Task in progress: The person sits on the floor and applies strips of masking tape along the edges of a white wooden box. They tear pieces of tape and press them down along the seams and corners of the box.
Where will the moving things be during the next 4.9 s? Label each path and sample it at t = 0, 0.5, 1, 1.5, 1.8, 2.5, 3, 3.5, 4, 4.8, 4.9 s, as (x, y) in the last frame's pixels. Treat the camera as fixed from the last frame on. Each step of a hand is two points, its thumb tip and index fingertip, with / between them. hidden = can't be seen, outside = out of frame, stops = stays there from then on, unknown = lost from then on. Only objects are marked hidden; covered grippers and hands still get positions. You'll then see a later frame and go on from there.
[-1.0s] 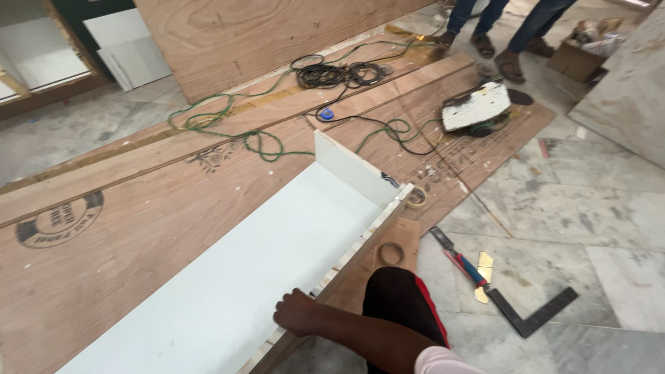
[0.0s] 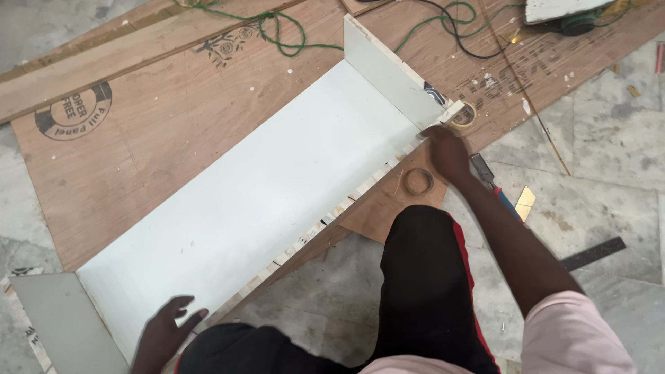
long white edge-banding strip: (306, 237) (313, 234) (317, 234) (316, 235) (315, 237) (311, 244) (303, 248) (289, 256) (288, 256) (295, 250) (297, 251)
left hand: (209, 311)/(192, 296) (323, 239)/(313, 233) (323, 241)/(314, 234) (325, 240)/(314, 233) (326, 240)/(315, 234) (328, 236)/(319, 228) (343, 224)/(327, 208) (342, 203)/(337, 211) (343, 203)/(337, 211) (321, 225)/(321, 220) (323, 214)/(324, 225)
right hand: (429, 137)/(418, 131) (452, 95)/(447, 97) (446, 100)/(444, 99) (448, 103)/(443, 96) (444, 105)/(442, 98) (379, 204)/(369, 181) (387, 203)/(375, 179) (380, 209)/(364, 186) (404, 183)/(387, 164) (328, 215)/(330, 206) (329, 211)/(330, 207)

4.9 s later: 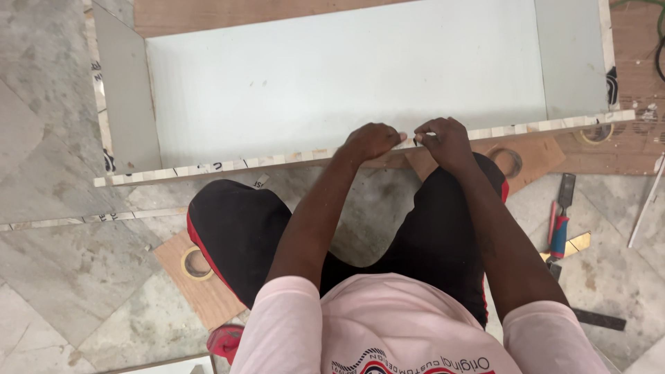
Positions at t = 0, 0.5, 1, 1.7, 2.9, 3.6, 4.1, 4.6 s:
long white edge-banding strip: (359, 152) (361, 148) (367, 150) (366, 147) (343, 150) (315, 155) (314, 155) (307, 155)
left hand: (406, 134)/(395, 146) (391, 135)/(374, 135) (369, 149)/(367, 144) (355, 159)/(358, 133) (301, 154)/(306, 141) (266, 177)/(259, 151) (254, 161)/(260, 153) (270, 163)/(267, 149)
right hand: (415, 135)/(418, 132) (407, 141)/(410, 131) (381, 154)/(392, 140) (393, 154)/(394, 132) (345, 159)/(352, 147) (293, 167)/(306, 151) (305, 165)/(309, 150) (305, 165)/(308, 148)

